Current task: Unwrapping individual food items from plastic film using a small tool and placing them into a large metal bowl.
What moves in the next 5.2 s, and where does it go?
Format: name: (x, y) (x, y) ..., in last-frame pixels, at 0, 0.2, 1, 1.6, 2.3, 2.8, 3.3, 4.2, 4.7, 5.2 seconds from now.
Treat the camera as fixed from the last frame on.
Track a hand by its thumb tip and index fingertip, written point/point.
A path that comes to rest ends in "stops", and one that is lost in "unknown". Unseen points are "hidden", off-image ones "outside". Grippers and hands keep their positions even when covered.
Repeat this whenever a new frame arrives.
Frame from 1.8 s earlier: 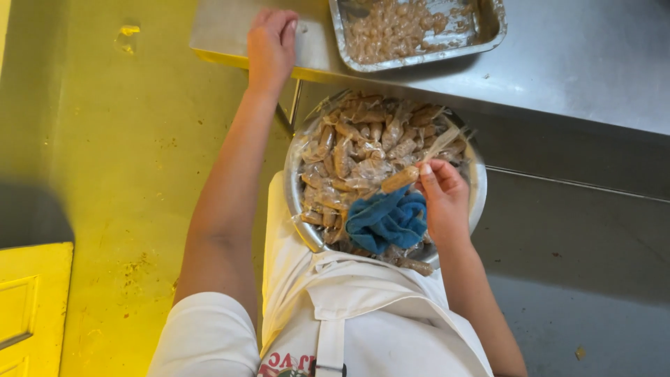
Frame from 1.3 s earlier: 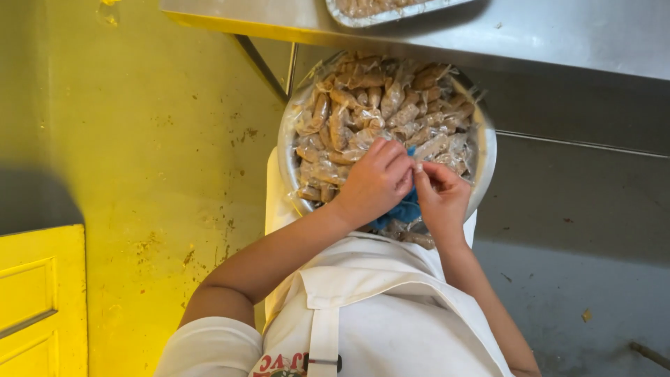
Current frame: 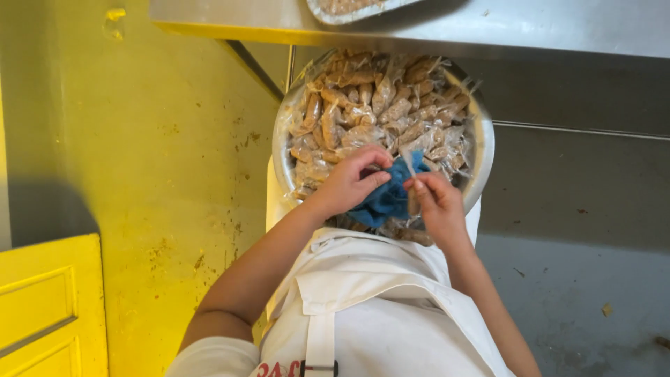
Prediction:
blue cloth: (387, 196) (383, 192) (364, 193) stops
plastic-wrapped brown food roll: (414, 199) (397, 194) hidden hidden hidden hidden hidden hidden hidden hidden
plastic-wrapped brown food roll: hidden hidden hidden (383, 103) (391, 181) (394, 179) (385, 165) (486, 183) (410, 150) (385, 161)
left hand: (393, 180)/(394, 161) (392, 174)/(392, 160) (377, 31)/(397, 35) (370, 112)/(371, 104) (376, 76)/(383, 93) (363, 80)/(374, 76) (384, 162)/(402, 148) outside (387, 132)/(382, 101) (383, 127)/(388, 144)
right hand: (417, 178)/(408, 179) (396, 180)/(392, 183) (425, 153)/(418, 141) (399, 128)/(379, 126) (401, 146)/(394, 151) (394, 157)/(383, 161) (383, 161)/(374, 164) (494, 159)/(478, 175) (403, 137)/(404, 141) (401, 137)/(400, 136)

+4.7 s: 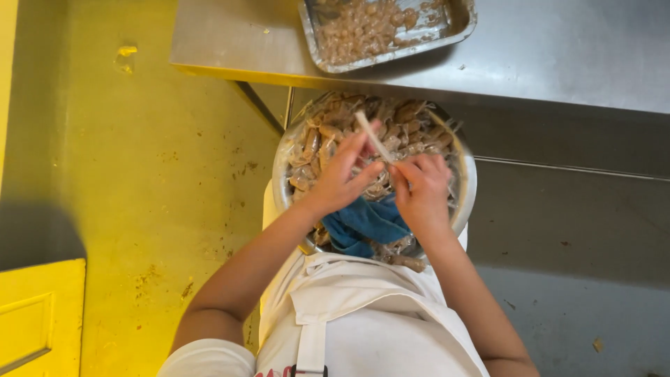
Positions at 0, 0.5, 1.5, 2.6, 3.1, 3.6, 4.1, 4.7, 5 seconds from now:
blue cloth: (364, 223) (364, 223) (364, 223) (364, 223) (364, 223) (364, 223) (364, 223) (369, 221) (386, 227)
plastic-wrapped brown food roll: (402, 183) (380, 193) (383, 162) (383, 194) (376, 187) (368, 192) (372, 194) (405, 196) (380, 210)
left hand: (381, 166)/(377, 140) (378, 163)/(383, 177) (359, 137)/(363, 141) (327, 91)/(345, 63) (383, 192)/(390, 180) (366, 192)/(365, 194) (359, 192)/(363, 190) (357, 213)/(355, 202) (374, 210)/(379, 200)
right hand: (396, 172)/(396, 175) (394, 172)/(392, 170) (407, 148)/(405, 148) (403, 183)/(401, 182) (384, 182)/(387, 176) (373, 191)/(382, 189) (374, 194)/(365, 191) (402, 193)/(393, 190) (378, 209)/(372, 208)

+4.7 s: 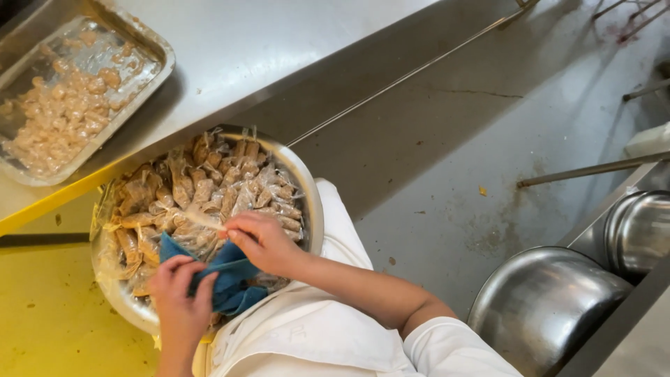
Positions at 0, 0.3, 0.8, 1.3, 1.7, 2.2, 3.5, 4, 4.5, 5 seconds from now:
blue cloth: (224, 276) (226, 281) (214, 265) (188, 299) stops
plastic-wrapped brown food roll: (234, 232) (223, 262) hidden hidden hidden hidden hidden hidden hidden hidden
plastic-wrapped brown food roll: hidden hidden hidden hidden (166, 251) (203, 259) (207, 246) (202, 226) (195, 216) (212, 227)
left hand: (213, 275)/(204, 266) (214, 267)/(213, 255) (219, 242)/(209, 233) (79, 170)/(47, 140) (163, 252)/(153, 240) (153, 223)/(173, 218) (34, 205)/(18, 199) (23, 220)/(21, 215) (161, 233)/(175, 223) (26, 199)/(52, 187)
right hand: (229, 233)/(220, 236) (219, 263)/(216, 265) (265, 243)/(259, 250) (243, 244)/(230, 232) (198, 274)/(189, 293) (184, 224)/(174, 227) (198, 243)/(201, 256) (212, 202)/(206, 204) (214, 193)/(210, 192) (212, 204)/(211, 217)

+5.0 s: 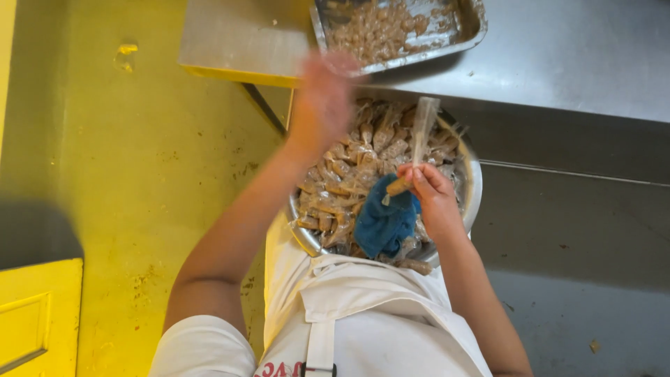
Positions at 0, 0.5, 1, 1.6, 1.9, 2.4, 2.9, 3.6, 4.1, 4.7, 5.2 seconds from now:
blue cloth: (384, 220) (384, 220) (384, 220) (384, 220) (384, 220) (384, 220) (384, 220) (384, 220) (406, 226) (419, 204) (407, 209)
plastic-wrapped brown food roll: (399, 185) (408, 192) (449, 200) (385, 192) (394, 194) (391, 213) (395, 215) (433, 204) (426, 227) (444, 218) hidden
left hand: (342, 81)/(355, 83) (395, 195)/(396, 186) (354, 121)/(353, 79) (393, 167)/(397, 173) (399, 193)/(399, 185) (388, 212)/(388, 205) (391, 213)/(393, 207) (430, 189)/(423, 189) (417, 226)/(417, 197) (430, 222)/(436, 174) (381, 134)/(385, 133)
right hand: (415, 169)/(405, 178) (415, 192)/(410, 201) (444, 185)/(439, 190) (402, 178)/(401, 175) (405, 186)/(403, 182) (396, 208)/(405, 202) (401, 211)/(411, 205) (425, 199)/(423, 197) (424, 217)/(419, 220) (454, 213)/(449, 209) (389, 224)/(378, 215)

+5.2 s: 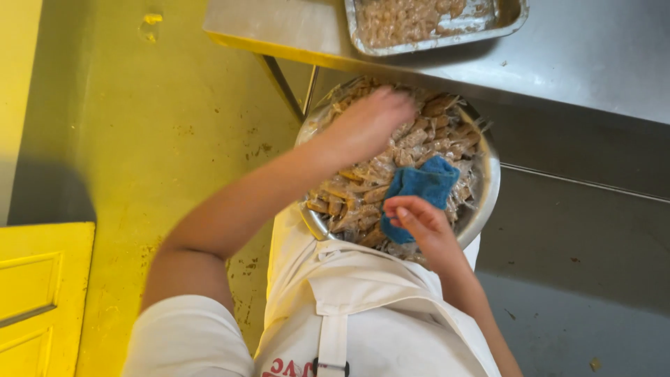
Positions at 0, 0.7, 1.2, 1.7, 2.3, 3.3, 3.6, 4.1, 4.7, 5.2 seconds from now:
plastic-wrapped brown food roll: hidden (383, 165) (386, 199) (389, 167) (402, 167) (400, 164) (391, 163) (404, 179) (409, 162) (412, 176)
left hand: (402, 114)/(406, 113) (377, 170)/(373, 155) (379, 98)/(385, 117) (392, 126)/(397, 153) (299, 51)/(297, 30) (359, 98)/(363, 95) (410, 138)/(414, 119) (392, 146)/(397, 155) (405, 161)/(410, 151) (407, 176)/(405, 174)
right hand: (401, 208)/(390, 198) (394, 146)/(384, 144) (402, 167)/(396, 177) (398, 163)/(384, 164) (421, 156)/(411, 154) (425, 143)/(421, 140) (411, 141)/(408, 140) (426, 155)/(423, 154) (426, 155)/(423, 154) (420, 172)/(424, 163)

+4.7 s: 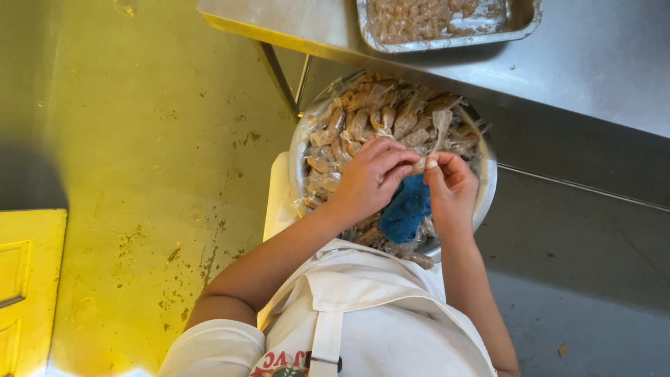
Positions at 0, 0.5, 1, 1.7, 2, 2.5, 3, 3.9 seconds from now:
blue cloth: (405, 209) (405, 209) (405, 209) (405, 209) (405, 209) (418, 210) (424, 191) (408, 187)
plastic-wrapped brown food roll: (415, 168) (415, 181) (413, 185) (434, 218) (439, 221) (433, 219) (432, 215) hidden
left hand: (413, 168)/(419, 159) (411, 182)/(410, 180) (413, 184)/(412, 181) (452, 186)/(455, 184) (440, 172)/(439, 164) (430, 204)/(430, 190) (433, 192)/(438, 155) (432, 158)/(440, 136)
right hand: (430, 160)/(427, 159) (422, 177)/(428, 168) (415, 185)/(425, 182) (443, 197)/(429, 190) (446, 200)/(433, 200) (425, 213)/(420, 212) (440, 201)/(434, 200) (436, 207)/(431, 196)

